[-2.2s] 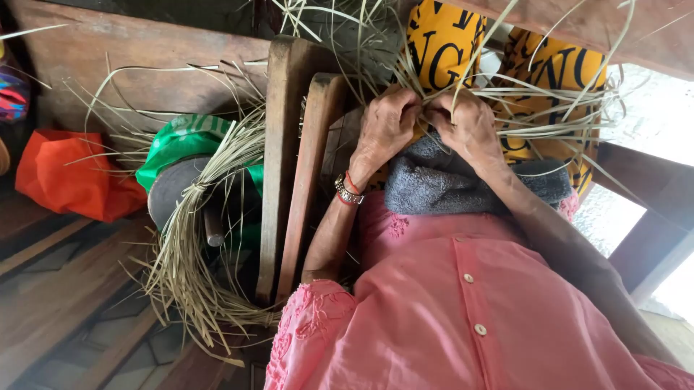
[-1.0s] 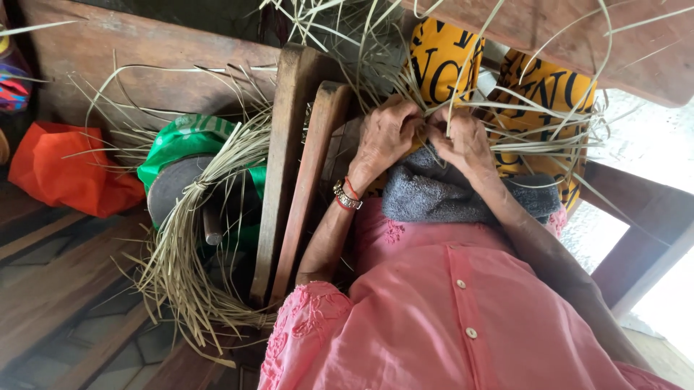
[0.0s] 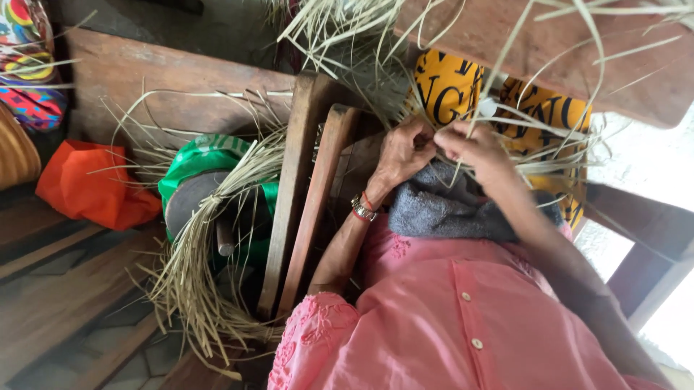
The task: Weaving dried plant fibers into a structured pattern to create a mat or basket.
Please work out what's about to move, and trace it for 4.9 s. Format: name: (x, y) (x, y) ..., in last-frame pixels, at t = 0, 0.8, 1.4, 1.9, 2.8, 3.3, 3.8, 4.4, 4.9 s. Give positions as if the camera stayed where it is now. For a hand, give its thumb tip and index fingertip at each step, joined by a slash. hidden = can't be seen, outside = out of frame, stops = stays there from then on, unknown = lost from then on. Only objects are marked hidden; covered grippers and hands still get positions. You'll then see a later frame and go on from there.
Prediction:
right hand: (437, 139)/(443, 149) (447, 124)/(446, 124) (448, 124)/(451, 127) (448, 130)/(451, 135) (448, 137)/(452, 134) (445, 129)/(451, 127) (443, 125)/(454, 127) (447, 128)/(451, 133) (446, 146)/(450, 146)

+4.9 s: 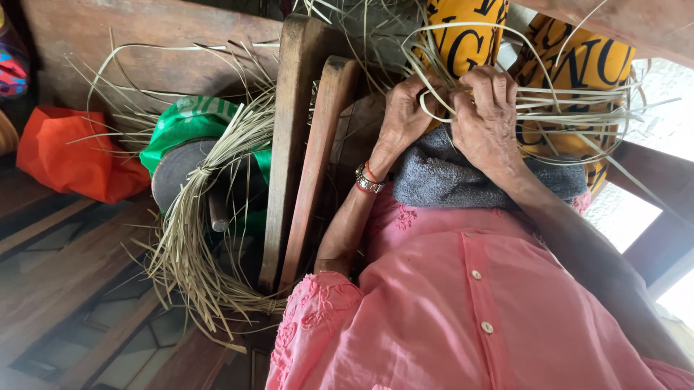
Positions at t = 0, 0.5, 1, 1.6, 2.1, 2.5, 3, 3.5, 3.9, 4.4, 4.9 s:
left hand: (438, 100)/(446, 92) (442, 97)/(444, 89) (451, 101)/(447, 100) (441, 97)/(441, 86) (440, 98)/(443, 87) (438, 96)/(445, 85) (454, 100)/(447, 85) (441, 93)/(445, 85) (427, 102)/(436, 84) (433, 111)/(433, 103) (419, 79)/(416, 60)
right hand: (457, 103)/(462, 104) (606, 101)/(588, 83) (624, 133)/(621, 121) (453, 95)/(449, 79) (445, 91)/(450, 72) (449, 105)/(453, 92) (447, 97)/(458, 91) (579, 61)/(580, 45) (456, 97)/(448, 83) stops

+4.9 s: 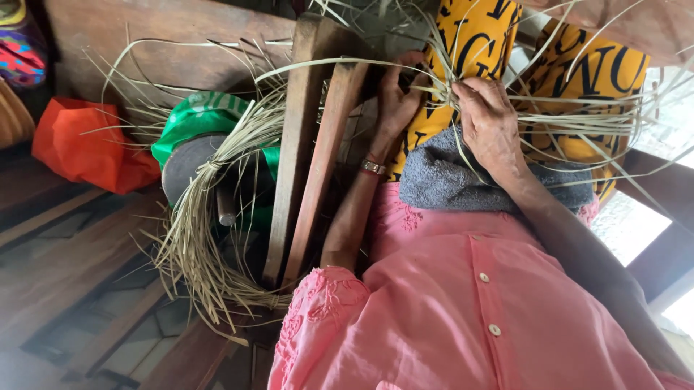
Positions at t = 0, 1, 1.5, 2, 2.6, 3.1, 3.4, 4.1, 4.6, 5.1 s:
partly woven bunch of dried fiber strips: (449, 89) (452, 85) (451, 94) (447, 91) (451, 98) (451, 102) (451, 100) (454, 103) (454, 100) (459, 101)
left hand: (428, 81)/(425, 63) (444, 90)/(442, 82) (435, 100)/(439, 96) (435, 102)/(441, 96) (442, 100)/(442, 99) (446, 102)/(446, 100) (445, 103)/(445, 99) (448, 102)/(445, 103) (443, 98)/(451, 97) (450, 102)/(450, 102)
right hand: (462, 101)/(456, 84) (466, 106)/(458, 86) (476, 113)/(474, 108) (453, 88)/(454, 81) (462, 106)/(464, 107) (458, 96)/(463, 94) (452, 89)/(458, 89) (452, 81)/(456, 81) (452, 99)/(461, 96) (456, 132)/(462, 128)

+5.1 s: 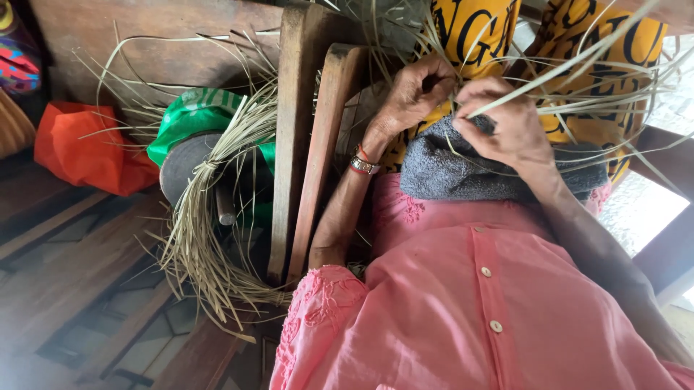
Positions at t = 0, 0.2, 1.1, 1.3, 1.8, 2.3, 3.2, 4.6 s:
partly woven bunch of dried fiber strips: (458, 87) (456, 89) (460, 85) (462, 87) (459, 86) (454, 83) (467, 91) (483, 78)
left hand: (448, 89)/(448, 89) (444, 87)/(446, 89) (452, 94)/(451, 89) (449, 95)/(453, 87) (448, 91)/(449, 83) (450, 91)/(448, 89) (453, 92)/(450, 89) (459, 54)/(446, 45)
right hand: (456, 120)/(462, 116) (466, 99)/(474, 96) (461, 78)/(464, 76) (466, 83)/(468, 80) (458, 75)/(462, 70) (455, 101)/(461, 87) (565, 111)/(549, 100) (476, 82)/(480, 83)

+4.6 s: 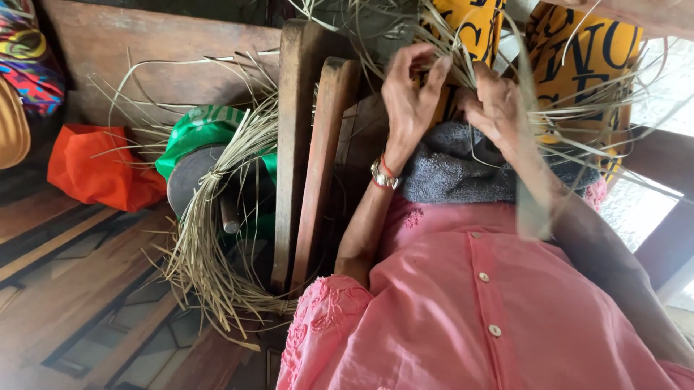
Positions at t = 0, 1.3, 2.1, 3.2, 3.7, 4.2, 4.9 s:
partly woven bunch of dried fiber strips: (473, 85) (468, 99) (465, 102) (471, 94) stops
single long dried fiber strip: hidden hidden hidden outside outside outside (516, 65)
left hand: (446, 63)/(434, 55) (347, 8)/(353, 2) outside outside outside (564, 27)/(579, 0) (499, 112)/(503, 129)
right hand: (467, 89)/(471, 90) (477, 106)/(475, 96) (468, 101)/(471, 91) outside outside outside (483, 76)/(471, 83)

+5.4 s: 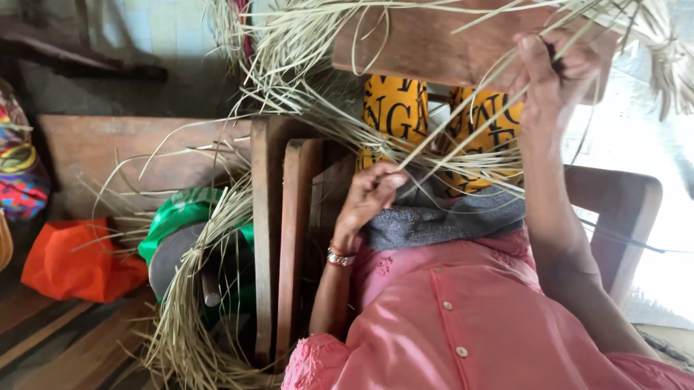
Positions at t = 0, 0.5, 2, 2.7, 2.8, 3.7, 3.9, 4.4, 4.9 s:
partly woven bunch of dried fiber strips: (407, 155) (407, 155) (391, 144) (389, 148) stops
single long dried fiber strip: (455, 115) (448, 106) (393, 150) (386, 145) (384, 143) (376, 134) (377, 139) (377, 145) (382, 147)
left hand: (400, 181)/(402, 176) (359, 188)/(370, 191) (378, 138)/(377, 133) (374, 140)/(373, 138) (373, 140)/(374, 140) (378, 152)/(373, 142) (373, 153)/(374, 146) stops
right hand: (526, 41)/(520, 57) (530, 35)/(521, 43) (403, 127)/(403, 130) (393, 126)/(394, 127) (393, 125)/(393, 124) (378, 134)/(384, 134) (381, 137)/(386, 136) (389, 154)/(391, 152) (398, 148)/(401, 144)

